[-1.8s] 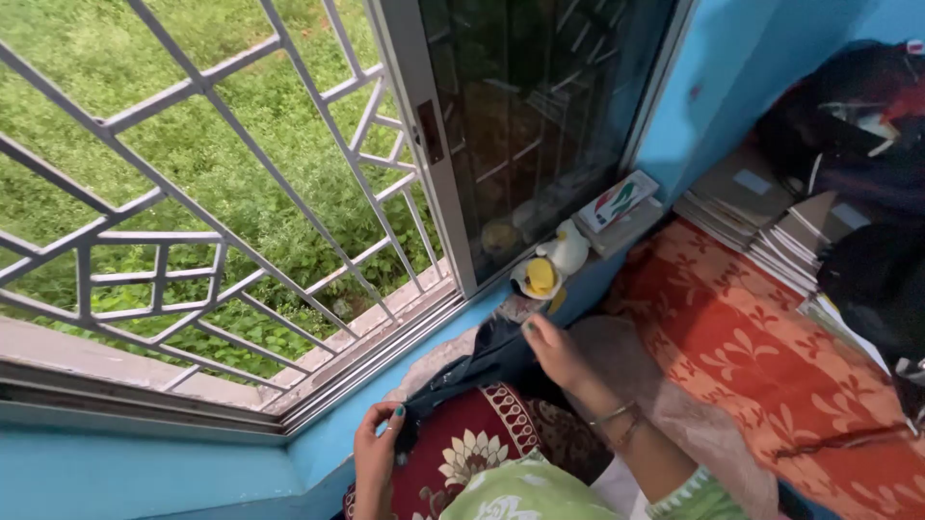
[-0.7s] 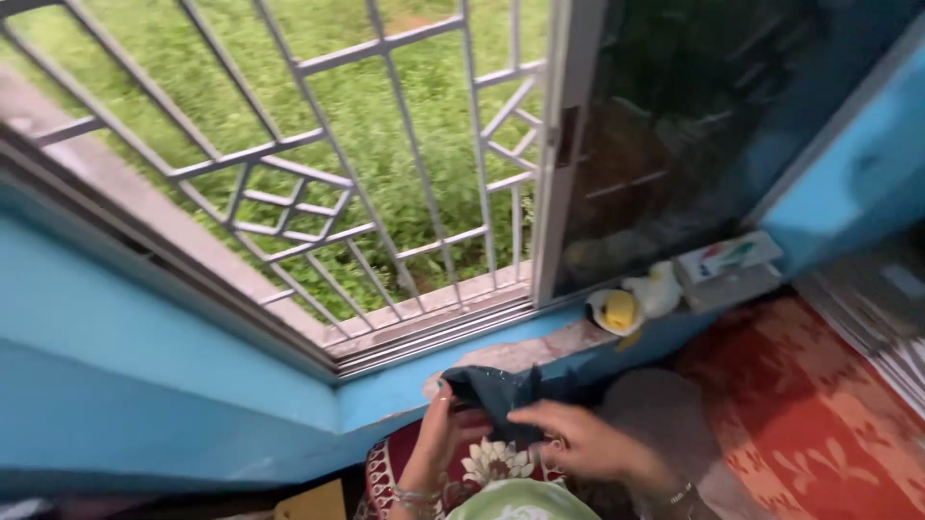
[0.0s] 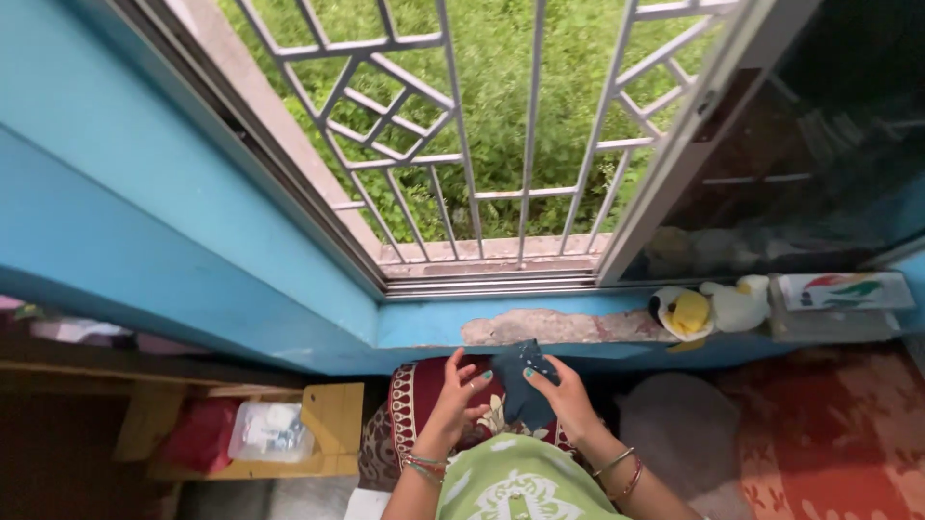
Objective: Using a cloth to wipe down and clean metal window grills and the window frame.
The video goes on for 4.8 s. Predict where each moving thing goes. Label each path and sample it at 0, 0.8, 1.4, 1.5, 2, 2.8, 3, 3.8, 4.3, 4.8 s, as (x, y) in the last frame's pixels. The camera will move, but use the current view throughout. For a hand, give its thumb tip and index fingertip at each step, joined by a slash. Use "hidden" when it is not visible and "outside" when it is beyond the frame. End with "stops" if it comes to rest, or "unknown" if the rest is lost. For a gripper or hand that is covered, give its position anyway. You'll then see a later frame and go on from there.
dark blue cloth: (523, 381) (429, 341) (112, 30) (154, 87) (303, 210) (272, 64) outside outside outside hidden
left hand: (484, 375)/(465, 354) (336, 332)/(307, 308) (87, 157)/outside (94, 155)/outside (100, 156)/outside (103, 161)/(6, 152) (104, 163)/(11, 151) (89, 168)/outside (88, 165)/outside (96, 165)/outside
right hand: (529, 373)/(526, 364) (441, 303)/(414, 306) (116, 29)/outside (161, 79)/(143, 34) (318, 222)/(294, 207) (264, 97)/(224, 71) (161, 44)/outside outside outside unknown

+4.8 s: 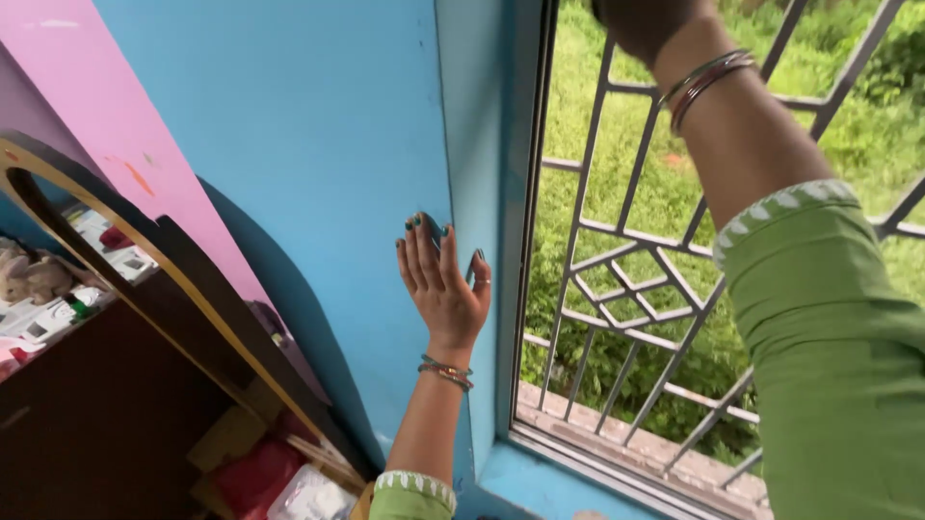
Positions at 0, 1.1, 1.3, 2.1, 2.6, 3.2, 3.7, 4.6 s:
dark blue cloth: hidden (591, 241) (579, 284) (574, 251) (575, 307) (568, 304) (542, 381) (573, 475)

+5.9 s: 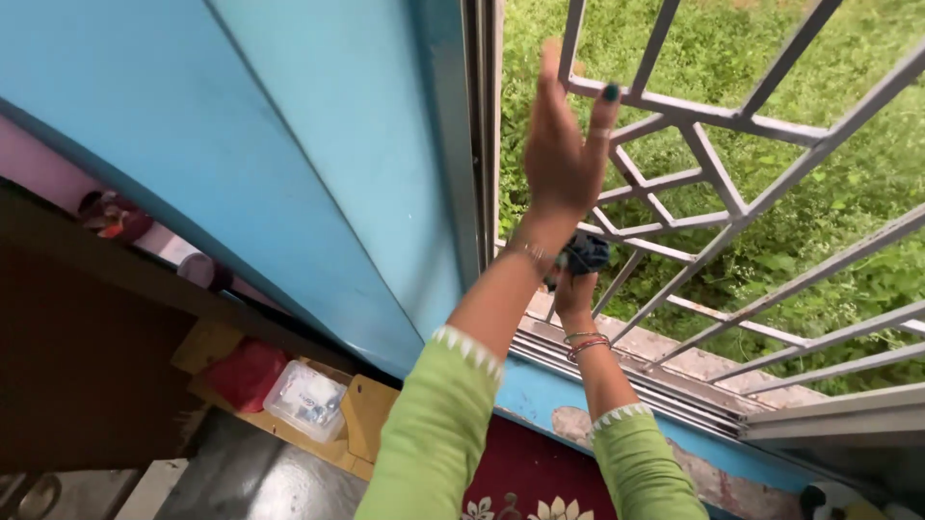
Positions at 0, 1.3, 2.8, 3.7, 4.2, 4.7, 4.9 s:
dark blue cloth: (582, 254) (595, 256) (581, 264) (546, 275) (554, 265) (548, 325) (589, 305)
left hand: (609, 99)/(550, 58) (613, 106)/(596, 77) (594, 106)/(597, 99) (595, 105)/(599, 116) (591, 103)/(594, 114) (597, 106)/(601, 117) (594, 106)/(594, 123)
right hand: (564, 256)/(563, 247) (613, 262)/(597, 246) (572, 266)/(583, 252) (511, 273)/(520, 266) (513, 262)/(526, 255) (541, 322)/(554, 310) (606, 315)/(606, 296)

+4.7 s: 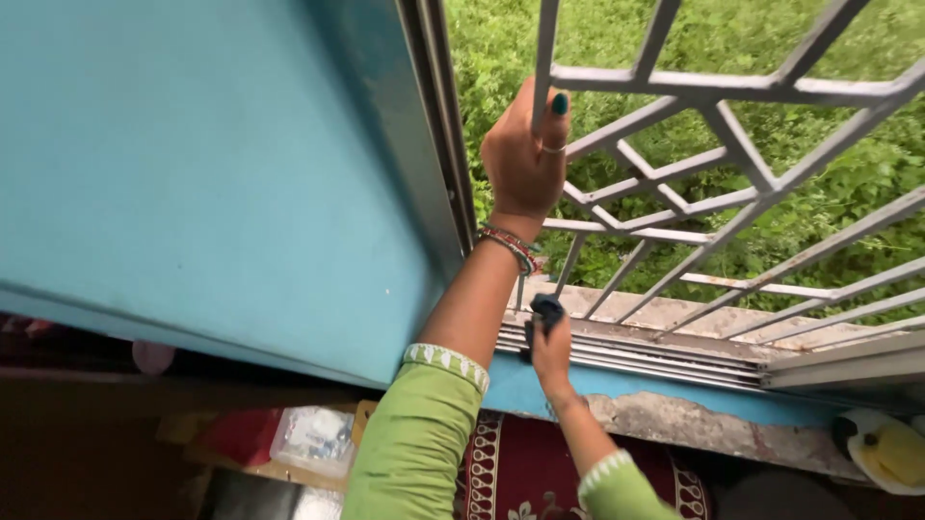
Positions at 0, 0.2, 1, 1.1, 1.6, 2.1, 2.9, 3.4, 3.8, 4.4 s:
dark blue cloth: (543, 316) (583, 289) (624, 302) (660, 269) (604, 292) (640, 260) (588, 319) (763, 186) (723, 222) (810, 125)
left hand: (557, 99)/(560, 103) (553, 98)/(553, 109) (556, 92)/(557, 113) (562, 89)/(560, 109) (565, 89)/(563, 108) (561, 91)/(560, 105) (563, 84)/(559, 105) (556, 84)/(557, 105) (559, 78)/(558, 100) (545, 85)/(543, 90)
right hand: (536, 315)/(546, 299) (602, 296)/(597, 275) (623, 303)/(618, 280) (669, 297)/(660, 255) (635, 280)/(607, 280) (698, 257)/(654, 232) (593, 315)/(599, 299) (765, 211)/(837, 178) (721, 233)/(751, 210) (782, 157)/(876, 102)

